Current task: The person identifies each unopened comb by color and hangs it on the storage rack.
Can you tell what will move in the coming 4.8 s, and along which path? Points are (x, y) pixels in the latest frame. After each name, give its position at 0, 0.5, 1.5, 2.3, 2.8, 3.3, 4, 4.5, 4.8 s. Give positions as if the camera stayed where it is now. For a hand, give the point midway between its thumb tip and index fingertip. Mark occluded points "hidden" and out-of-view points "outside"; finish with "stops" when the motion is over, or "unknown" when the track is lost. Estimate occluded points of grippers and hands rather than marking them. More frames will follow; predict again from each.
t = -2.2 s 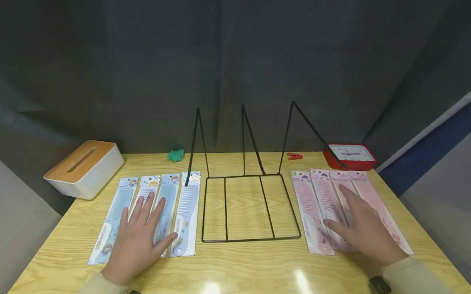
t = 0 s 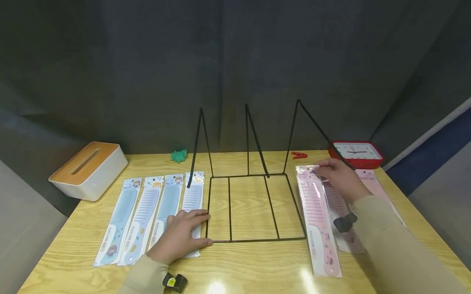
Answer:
packaged pink wide-tooth comb: (318, 220) (270, 247) (197, 247) (198, 170) (191, 151) stops
right hand: (318, 166) (276, 188) (210, 180) (215, 120) (232, 134) (300, 167) (332, 170) (333, 174) (326, 164)

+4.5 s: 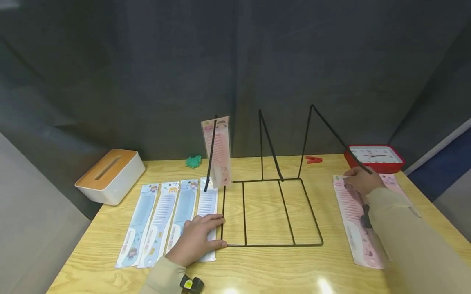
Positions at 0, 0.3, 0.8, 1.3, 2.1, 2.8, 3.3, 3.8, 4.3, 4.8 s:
packaged pink wide-tooth comb: (355, 220) (356, 220) (311, 244) (229, 260) (222, 241) (220, 233) (222, 186) (216, 159) stops
right hand: (349, 179) (342, 168) (306, 178) (226, 205) (214, 188) (220, 183) (227, 153) (237, 143) (276, 172) (338, 176)

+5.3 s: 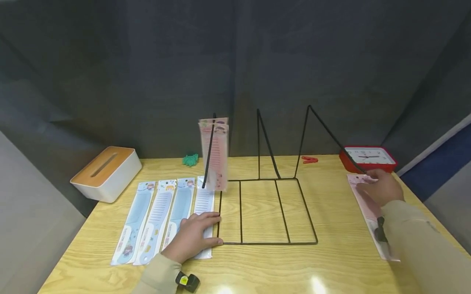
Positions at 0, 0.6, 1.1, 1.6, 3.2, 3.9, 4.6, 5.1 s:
packaged pink fine-tooth comb: (370, 216) (372, 232) (365, 240) (283, 248) (179, 218) (194, 199) (200, 197) (205, 220)
right hand: (365, 179) (358, 191) (339, 189) (279, 196) (197, 203) (209, 187) (211, 188) (217, 189)

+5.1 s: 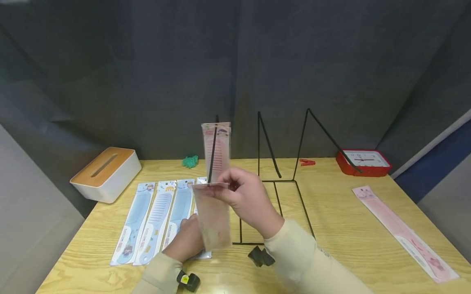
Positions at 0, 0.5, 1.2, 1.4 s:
packaged pink fine-tooth comb: (213, 216) (213, 220) (221, 175) (221, 161)
right hand: (219, 189) (218, 189) (228, 150) (230, 143)

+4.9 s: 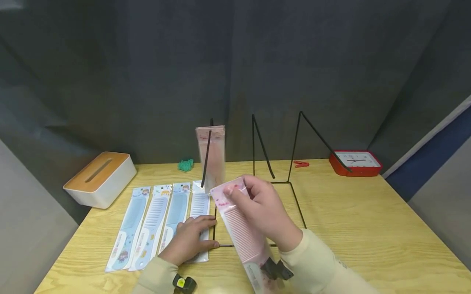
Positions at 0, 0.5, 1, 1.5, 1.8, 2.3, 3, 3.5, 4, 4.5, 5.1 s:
packaged pink fine-tooth comb: (245, 237) (228, 233) (229, 230) (215, 184) (215, 163) stops
packaged blue wide-tooth comb: (199, 212) (199, 212) (199, 212) (199, 212) (199, 212) (199, 212) (199, 212) (199, 212) (199, 212) (199, 212) (201, 221)
left hand: (226, 229) (226, 230) (227, 231) (226, 230) (226, 229) (226, 228) (226, 228) (226, 228) (210, 223) (197, 185) (200, 182)
right hand: (235, 190) (209, 188) (213, 186) (220, 159) (231, 160) (258, 193) (299, 219) unknown

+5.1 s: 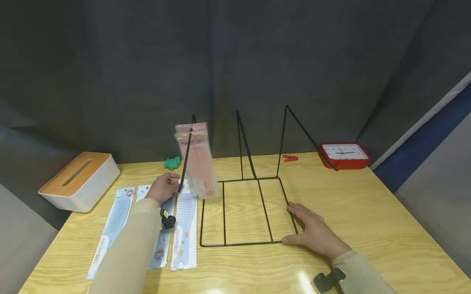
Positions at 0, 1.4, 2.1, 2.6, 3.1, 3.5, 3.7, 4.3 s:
packaged blue wide-tooth comb: (185, 223) outside (278, 264) (277, 252) (280, 235) (270, 191) (263, 172) (264, 162)
left hand: (188, 181) (192, 222) (249, 182) (252, 176) (252, 165) (246, 137) (244, 128) (242, 126)

